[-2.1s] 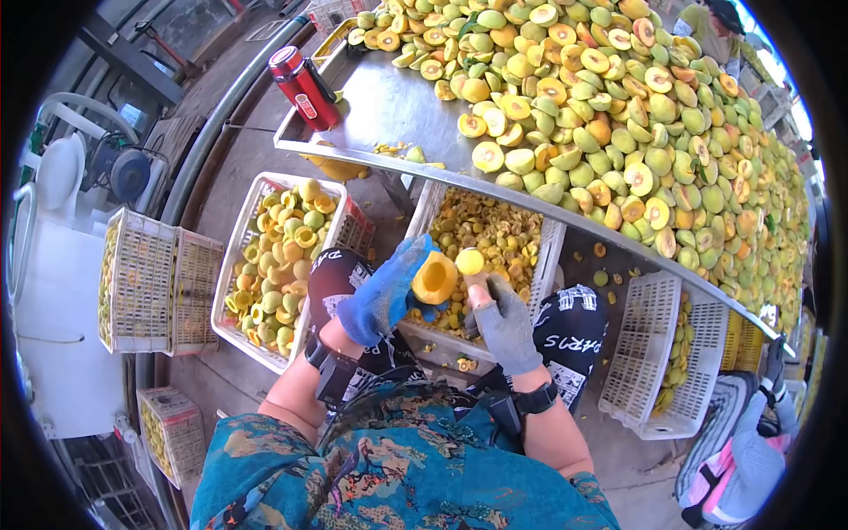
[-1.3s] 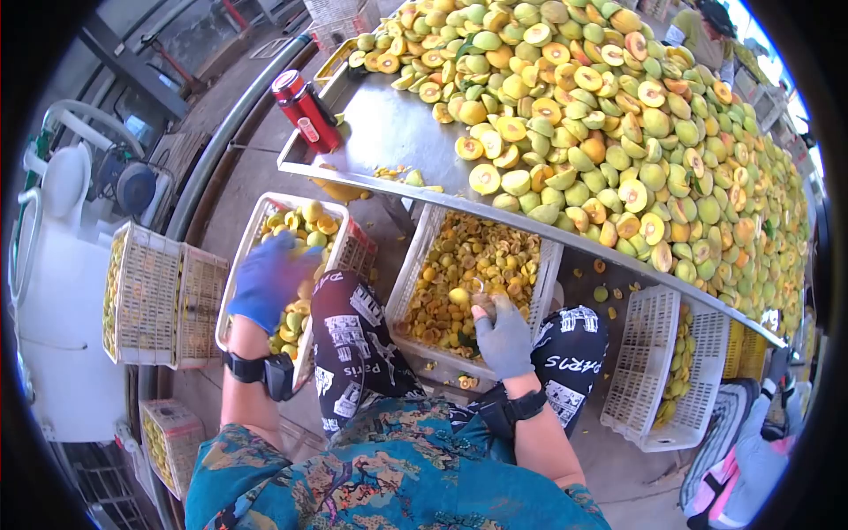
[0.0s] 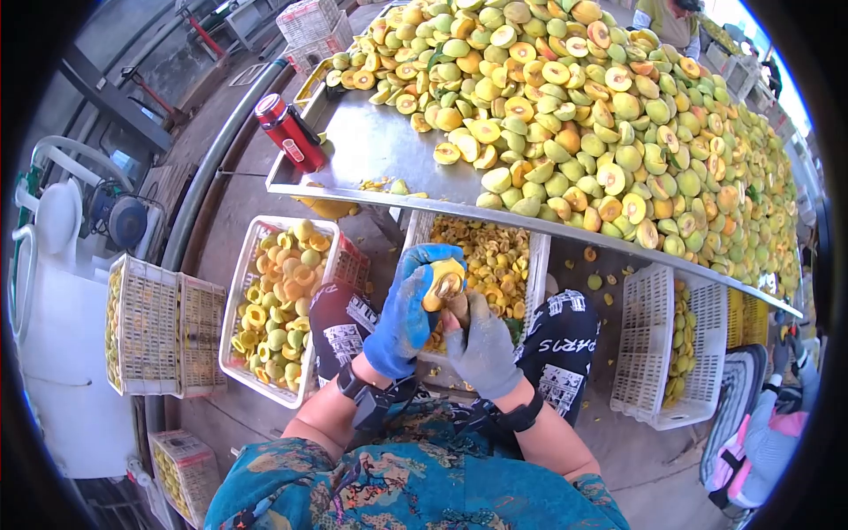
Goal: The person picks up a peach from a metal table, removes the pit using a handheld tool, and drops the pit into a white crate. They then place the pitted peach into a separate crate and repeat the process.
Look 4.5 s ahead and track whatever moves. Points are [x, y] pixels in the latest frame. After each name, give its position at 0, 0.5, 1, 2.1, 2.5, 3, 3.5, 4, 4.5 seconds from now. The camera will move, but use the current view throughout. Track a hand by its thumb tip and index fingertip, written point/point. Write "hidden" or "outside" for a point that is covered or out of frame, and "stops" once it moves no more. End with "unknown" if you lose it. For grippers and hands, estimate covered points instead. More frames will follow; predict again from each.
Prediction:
pitting tool with wooden handle: [456, 302] [451, 321] [451, 334] [457, 342] [481, 307] [456, 305] [461, 299] [457, 311] [472, 293]
yellow peach half: [444, 282] [443, 297] [449, 311] [446, 286] [433, 301] [433, 311] [419, 331] hidden hidden
left hand: [424, 267]/[449, 254] [421, 282]/[447, 272] [424, 275]/[462, 293] [432, 260]/[456, 269] [422, 278]/[432, 276] [426, 281]/[425, 286] [422, 327]/[416, 318] [354, 202]/[342, 178] [455, 169]/[443, 151]
right hand: [442, 317]/[463, 304] [441, 338]/[452, 314] [440, 352]/[445, 331] [463, 341]/[435, 356] [486, 288]/[469, 317] [453, 313]/[468, 303] [456, 308]/[465, 304] [449, 314]/[464, 317] [459, 300]/[471, 295]

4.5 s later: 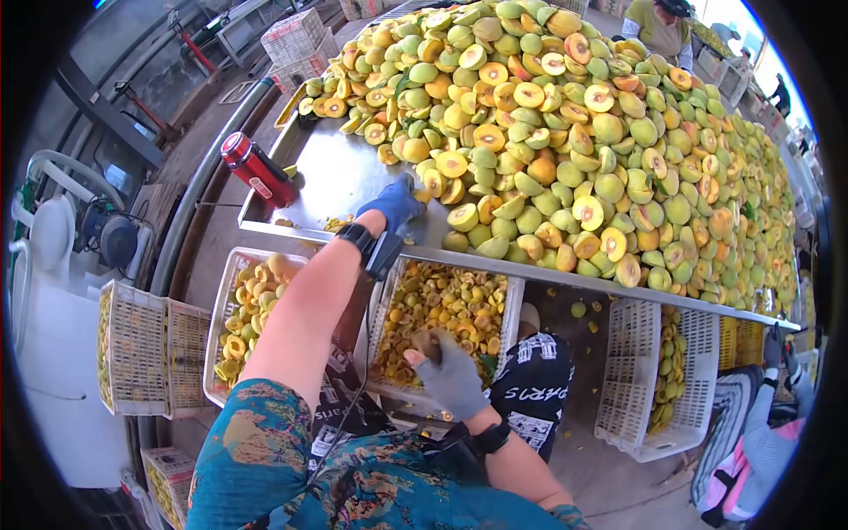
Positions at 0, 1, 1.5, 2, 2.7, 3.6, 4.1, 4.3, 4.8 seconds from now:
pitting tool with wooden handle: [428, 344] [368, 408] [386, 409] [410, 363] [438, 353] [446, 334] [404, 371] [399, 377] [394, 401]
yellow peach half: [420, 196] [341, 387] [380, 390] [372, 353] [300, 354] hidden hidden hidden hidden
yellow peach half: [433, 182] [433, 182] [433, 182] [433, 182] [433, 182] [439, 220] [399, 343] [396, 349] [394, 371]
left hand: [420, 206]/[409, 186] [322, 364]/[364, 358] [383, 369]/[400, 372] [355, 333]/[377, 329] [314, 352]/[299, 338] [449, 223]/[440, 209] [366, 341]/[391, 321] [363, 346]/[384, 327] [358, 341]/[403, 360]
right hand: [412, 353]/[429, 345] [352, 426]/[369, 403] [378, 421]/[388, 425] [397, 383]/[399, 374] [438, 367]/[449, 353] [432, 347]/[444, 333] [392, 383]/[411, 368] [384, 389]/[405, 376] [378, 414]/[392, 401]

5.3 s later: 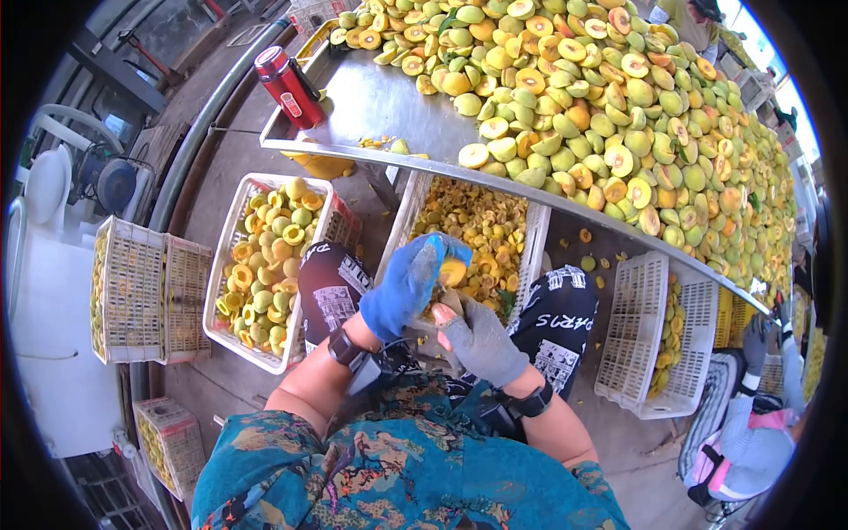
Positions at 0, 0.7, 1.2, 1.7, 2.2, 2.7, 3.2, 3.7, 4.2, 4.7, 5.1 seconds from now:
pitting tool with wooden handle: [448, 302] [450, 298] [471, 277] [464, 267] [466, 268] [477, 264] [459, 272] [440, 295] [433, 318] [467, 273] [456, 276]
yellow peach half: [450, 273] [450, 272] [441, 237] [435, 272] hidden hidden hidden hidden hidden hidden hidden
yellow peach half: [473, 155] [473, 155] [473, 155] [473, 155] [473, 155] [479, 154] [440, 234] [426, 269] [425, 295] [418, 259] [422, 269]
left hand: [435, 244]/[461, 254] [430, 225]/[462, 249] [450, 238]/[449, 218] [432, 243]/[444, 246] [313, 210]/[298, 193] [489, 160]/[472, 135] [400, 191]/[452, 201] [396, 241]/[439, 245] [422, 244]/[442, 292] [394, 232]/[418, 229] [409, 238]/[424, 246]
right hand: [439, 308]/[438, 323] [440, 307]/[441, 322] [456, 290]/[473, 279] [463, 279]/[478, 263] [460, 274]/[472, 270] [467, 269]/[479, 263] [450, 287]/[462, 270] [424, 309]/[446, 294] [424, 331]/[429, 340] [459, 287]/[464, 273] [448, 293]/[463, 266]

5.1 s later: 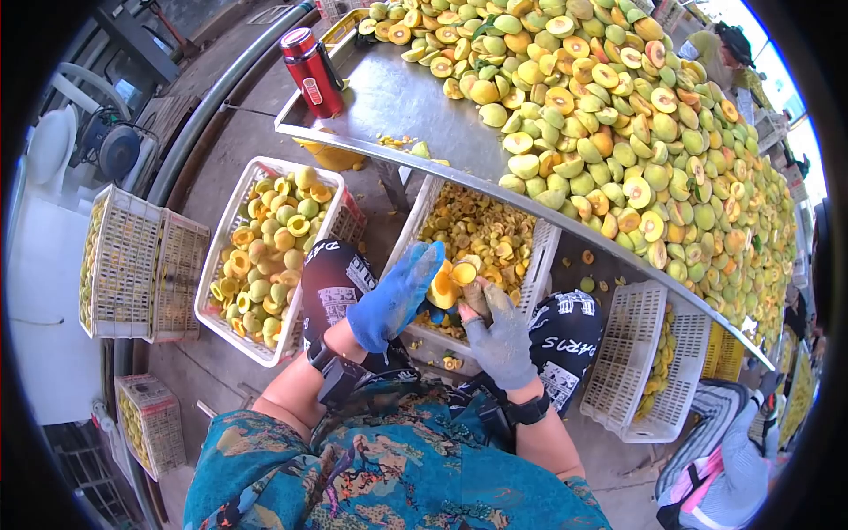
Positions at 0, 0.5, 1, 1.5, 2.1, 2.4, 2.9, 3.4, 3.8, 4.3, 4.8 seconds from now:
pitting tool with wooden handle: [473, 293] [482, 303] [478, 290] [459, 290] [475, 293] [469, 289] [466, 264] [471, 193] [605, 171] [610, 163] [621, 169]
yellow peach half: [441, 284] [428, 267] [446, 283] [424, 281] hidden hidden hidden hidden hidden hidden hidden
left hand: [433, 250]/[444, 259] [438, 268]/[436, 243] [446, 290]/[454, 265] [428, 293]/[428, 269] [256, 283]/[243, 266] [308, 235]/[301, 216] [285, 200]/[274, 179] [283, 191]/[268, 182] [567, 82]/[569, 63] [622, 114]/[620, 81] [538, 134]/[554, 115]
right hand: [463, 309]/[481, 284] [476, 303]/[468, 297] [462, 300]/[473, 287] [457, 305]/[468, 280] [468, 299]/[470, 293] [466, 298]/[469, 291] [463, 270]/[466, 269] [474, 198]/[468, 203] [583, 166]/[588, 167] [599, 165]/[617, 161] [615, 174]/[627, 167]

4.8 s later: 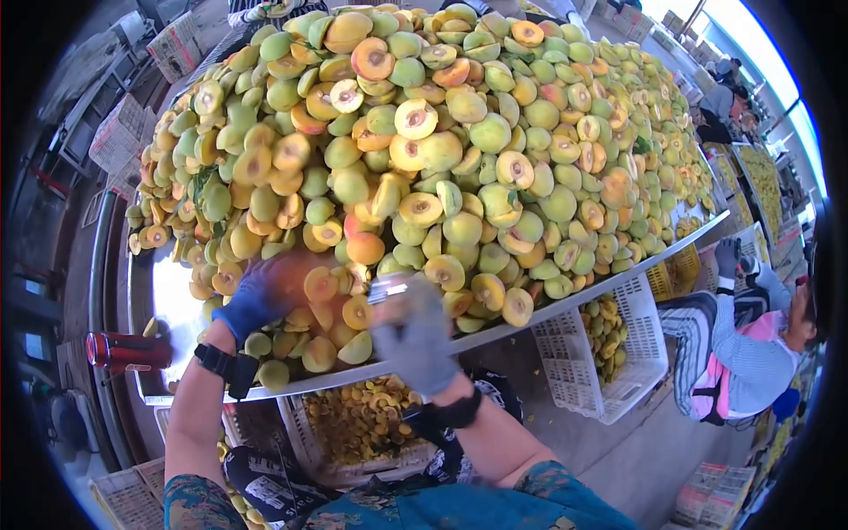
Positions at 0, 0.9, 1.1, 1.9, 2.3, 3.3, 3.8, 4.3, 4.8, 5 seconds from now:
pitting tool with wooden handle: [390, 302] [368, 307] [321, 313] [451, 292] [383, 305] [424, 296] [326, 458] outside stops
yellow peach half: hidden hidden hidden hidden hidden [384, 315] [269, 470] outside outside outside
left hand: [299, 296]/[301, 258] [351, 362]/[342, 325] [311, 365]/[291, 328] [446, 350]/[442, 324] [355, 350]/[346, 330] [388, 330]/[370, 307] [230, 463]/[266, 453] outside outside outside
right hand: [385, 317]/[395, 294] [366, 322]/[381, 288] [324, 333]/[337, 300] [448, 313]/[456, 274] [383, 323]/[390, 277] [402, 320]/[415, 296] [326, 479]/[330, 455] outside stops

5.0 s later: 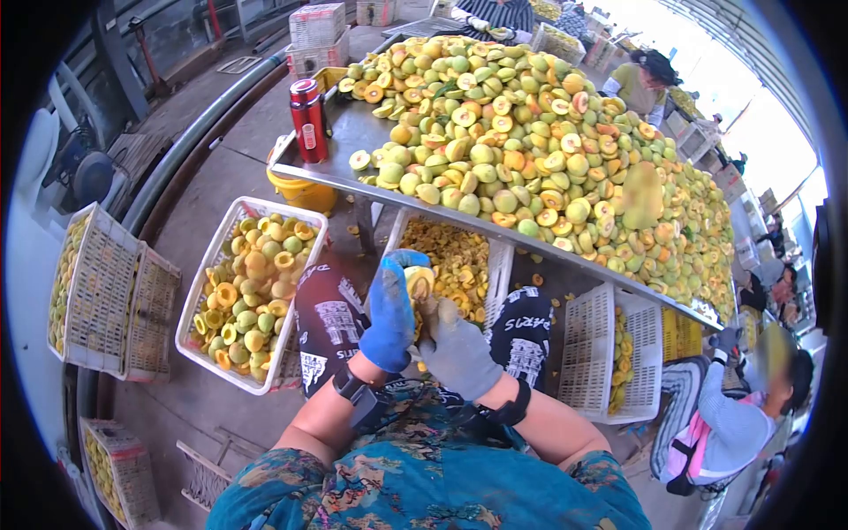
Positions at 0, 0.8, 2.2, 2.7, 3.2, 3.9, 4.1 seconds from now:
pitting tool with wooden handle: [428, 307] [445, 310] [478, 294] [470, 290] [477, 298] [466, 289] [482, 285]
yellow peach half: [417, 284] [455, 287] [475, 266] [429, 282] [459, 287] [449, 295] [437, 284]
left hand: [388, 264]/[421, 262] [435, 241]/[467, 277] [480, 264]/[482, 264] [418, 258]/[432, 260] [454, 268]/[459, 261] [446, 275]/[441, 269] [428, 262]/[424, 255]
right hand: [421, 333]/[434, 309] [446, 334]/[452, 318] [464, 310]/[465, 291] [479, 276]/[465, 303] [487, 278]/[466, 307] [463, 297]/[473, 288] [476, 288]/[481, 284]

